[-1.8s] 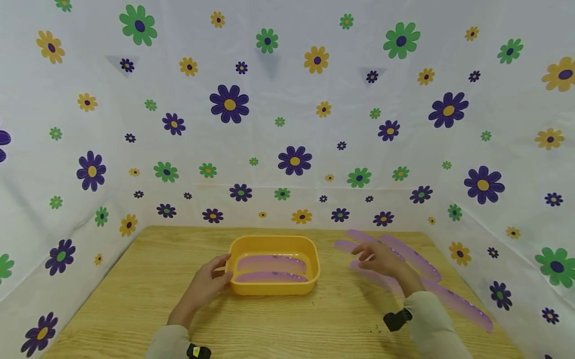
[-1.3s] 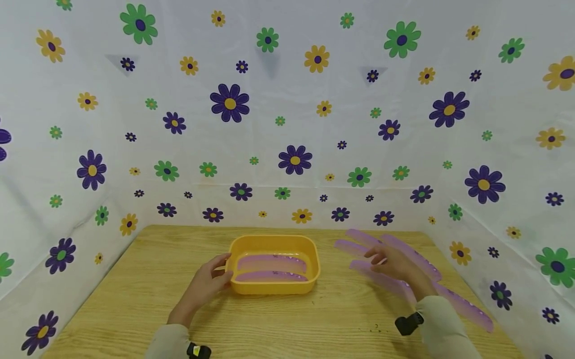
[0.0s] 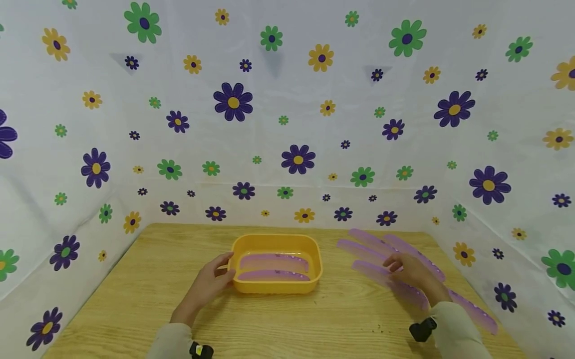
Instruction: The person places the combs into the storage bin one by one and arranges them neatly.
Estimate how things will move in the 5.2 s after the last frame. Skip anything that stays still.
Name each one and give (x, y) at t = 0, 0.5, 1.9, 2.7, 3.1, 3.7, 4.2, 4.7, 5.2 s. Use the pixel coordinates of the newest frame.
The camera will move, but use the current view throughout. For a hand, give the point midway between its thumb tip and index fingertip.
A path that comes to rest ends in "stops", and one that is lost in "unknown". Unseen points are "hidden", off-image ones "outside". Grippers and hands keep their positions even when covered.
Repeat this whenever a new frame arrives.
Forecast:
translucent purple comb: (391, 280) (391, 281) (389, 280) (389, 279) (387, 275) (384, 271) (381, 267) (377, 261) (371, 256)
right hand: (386, 268) (384, 270) (382, 273) (384, 268) (379, 266) (377, 259) (374, 255) (371, 250) (364, 246)

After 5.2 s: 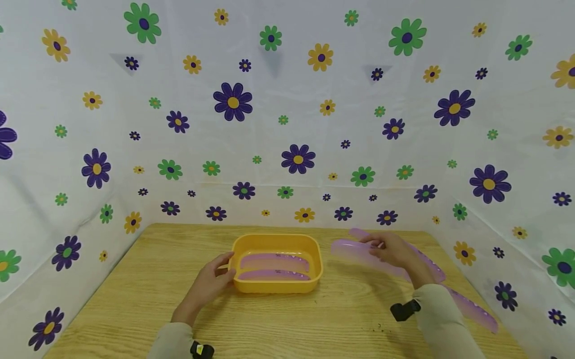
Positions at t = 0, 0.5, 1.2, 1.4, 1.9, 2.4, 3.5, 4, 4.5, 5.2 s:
translucent purple comb: (371, 255) (364, 253) (355, 250) (351, 249) (341, 248) (333, 249) (323, 250) (319, 250) (316, 251) (310, 252)
right hand: (364, 246) (358, 242) (347, 240) (344, 240) (336, 238) (327, 239) (318, 240) (314, 241) (311, 241) (306, 242)

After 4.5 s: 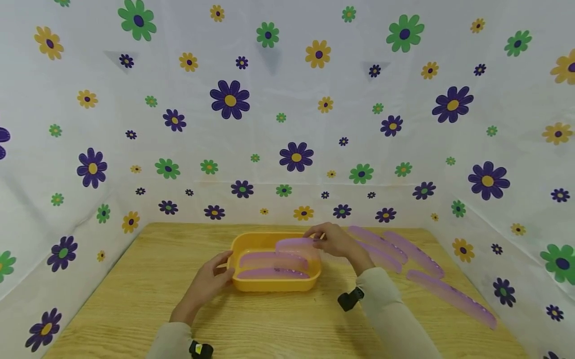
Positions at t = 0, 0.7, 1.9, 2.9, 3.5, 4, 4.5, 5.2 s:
translucent purple comb: (314, 249) (308, 250) (298, 252) (288, 254) (283, 255) (279, 256) (275, 258) (273, 263)
right hand: (310, 239) (305, 241) (294, 243) (285, 244) (280, 244) (276, 245) (272, 247) (272, 253)

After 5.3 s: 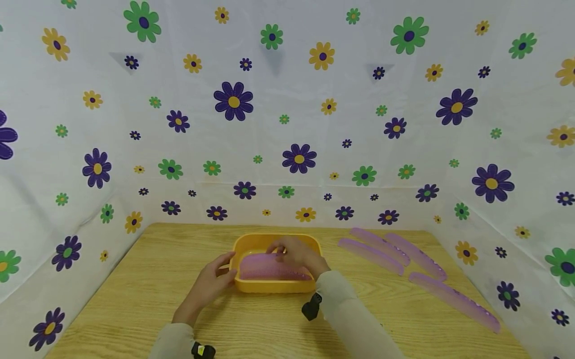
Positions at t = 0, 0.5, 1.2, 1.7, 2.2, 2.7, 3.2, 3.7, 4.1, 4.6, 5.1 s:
right hand: (274, 254) (275, 256) (275, 261) (275, 262) (275, 264) (275, 263) (278, 256) (282, 259) (281, 262) (281, 266) (288, 256)

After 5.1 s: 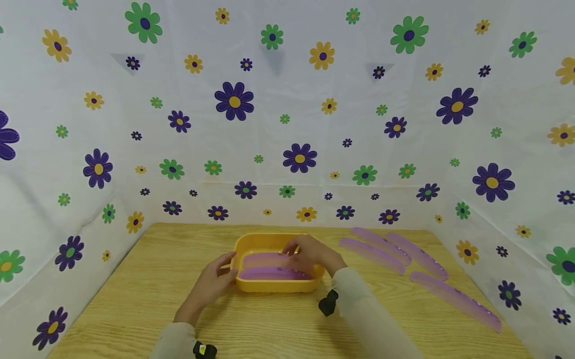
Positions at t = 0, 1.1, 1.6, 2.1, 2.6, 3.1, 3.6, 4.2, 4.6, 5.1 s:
right hand: (289, 255) (322, 242) (337, 240) (352, 243) (363, 246) (364, 248) (366, 248) stops

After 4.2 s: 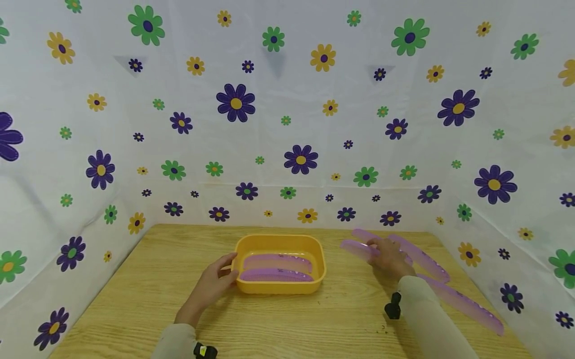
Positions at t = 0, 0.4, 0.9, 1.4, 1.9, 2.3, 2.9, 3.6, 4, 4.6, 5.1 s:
translucent purple comb: (375, 254) (374, 256) (373, 256) (372, 252) (373, 246) (369, 241) (361, 235) (348, 235) (343, 234) (332, 239) (323, 240)
right hand: (367, 250) (368, 249) (368, 246) (366, 241) (365, 235) (362, 230) (354, 226) (342, 227) (336, 227) (325, 231) (316, 232)

